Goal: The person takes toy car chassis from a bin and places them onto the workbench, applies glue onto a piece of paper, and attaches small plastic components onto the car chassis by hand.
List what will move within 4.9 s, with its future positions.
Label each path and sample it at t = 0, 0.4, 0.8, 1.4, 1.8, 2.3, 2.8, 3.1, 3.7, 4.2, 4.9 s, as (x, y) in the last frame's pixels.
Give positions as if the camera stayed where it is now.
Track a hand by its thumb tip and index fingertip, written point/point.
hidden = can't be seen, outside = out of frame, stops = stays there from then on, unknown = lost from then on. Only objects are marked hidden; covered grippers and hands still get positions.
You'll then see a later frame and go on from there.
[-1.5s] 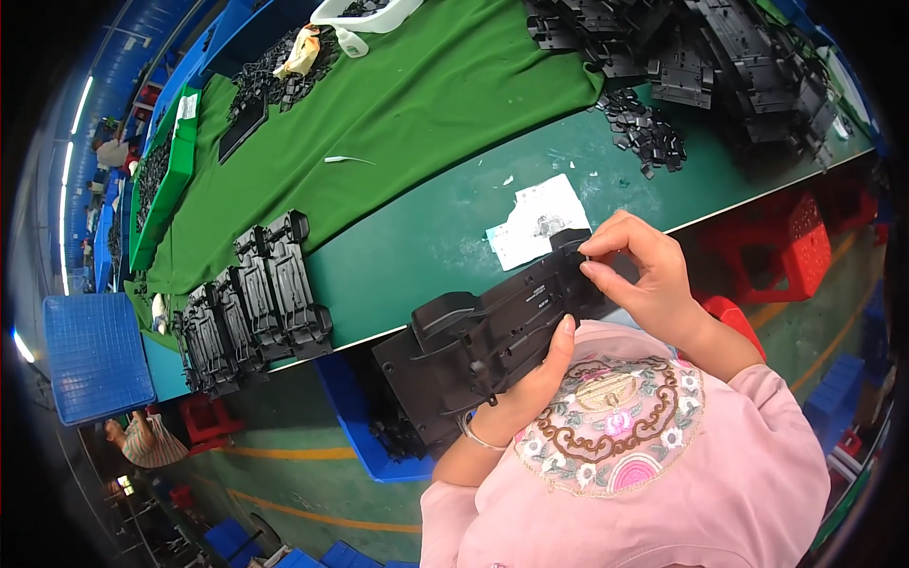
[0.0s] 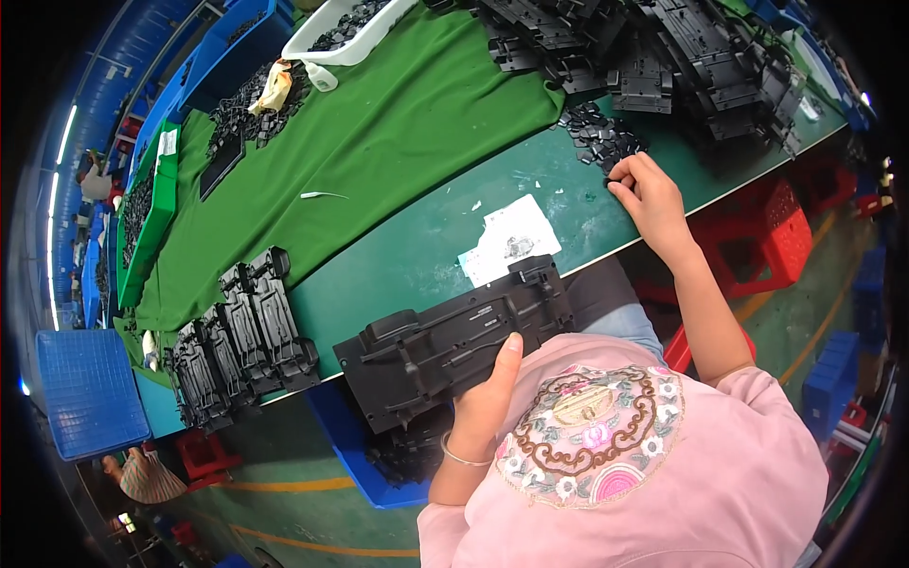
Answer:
black toy car chassis: (454, 342) (421, 349) (411, 355) (403, 368) (404, 360) (431, 325) (429, 334) (427, 340) (427, 339) (431, 339) (436, 341)
small black plastic component: (609, 182) (612, 199) (585, 220) (555, 227) (532, 233) (552, 280) (528, 299) (526, 298) (524, 295) (523, 293) (521, 302)
left hand: (513, 340)/(496, 319) (469, 345)/(435, 320) (457, 347)/(424, 322) (449, 356)/(421, 334) (449, 347)/(426, 325) (491, 307)/(455, 266) unknown
right hand: (616, 190)/(622, 179) (622, 202)/(623, 190) (594, 223)/(595, 213) (536, 240)/(528, 234) (543, 233)/(542, 226) (555, 286)/(557, 268) (543, 304)/(538, 293) (541, 304)/(537, 290) (536, 302)/(534, 289) (534, 300)/(535, 288) (538, 308)/(535, 295)

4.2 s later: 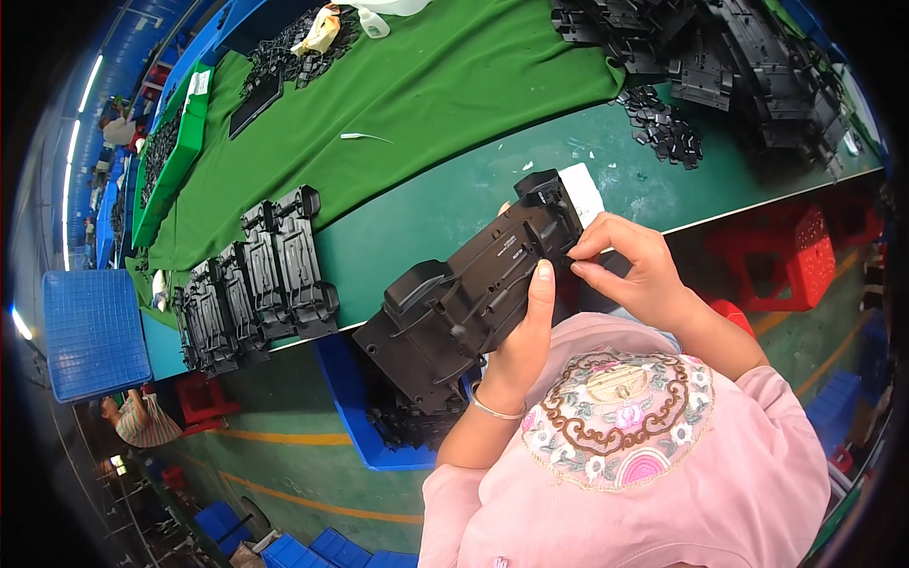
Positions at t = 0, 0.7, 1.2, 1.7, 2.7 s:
black toy car chassis: (471, 293) (475, 296) (481, 301) (487, 302) (497, 297)
right hand: (579, 269)/(582, 256) (581, 278)/(582, 264) (576, 272)/(589, 265) (574, 272)/(587, 264) (614, 222)/(586, 225)

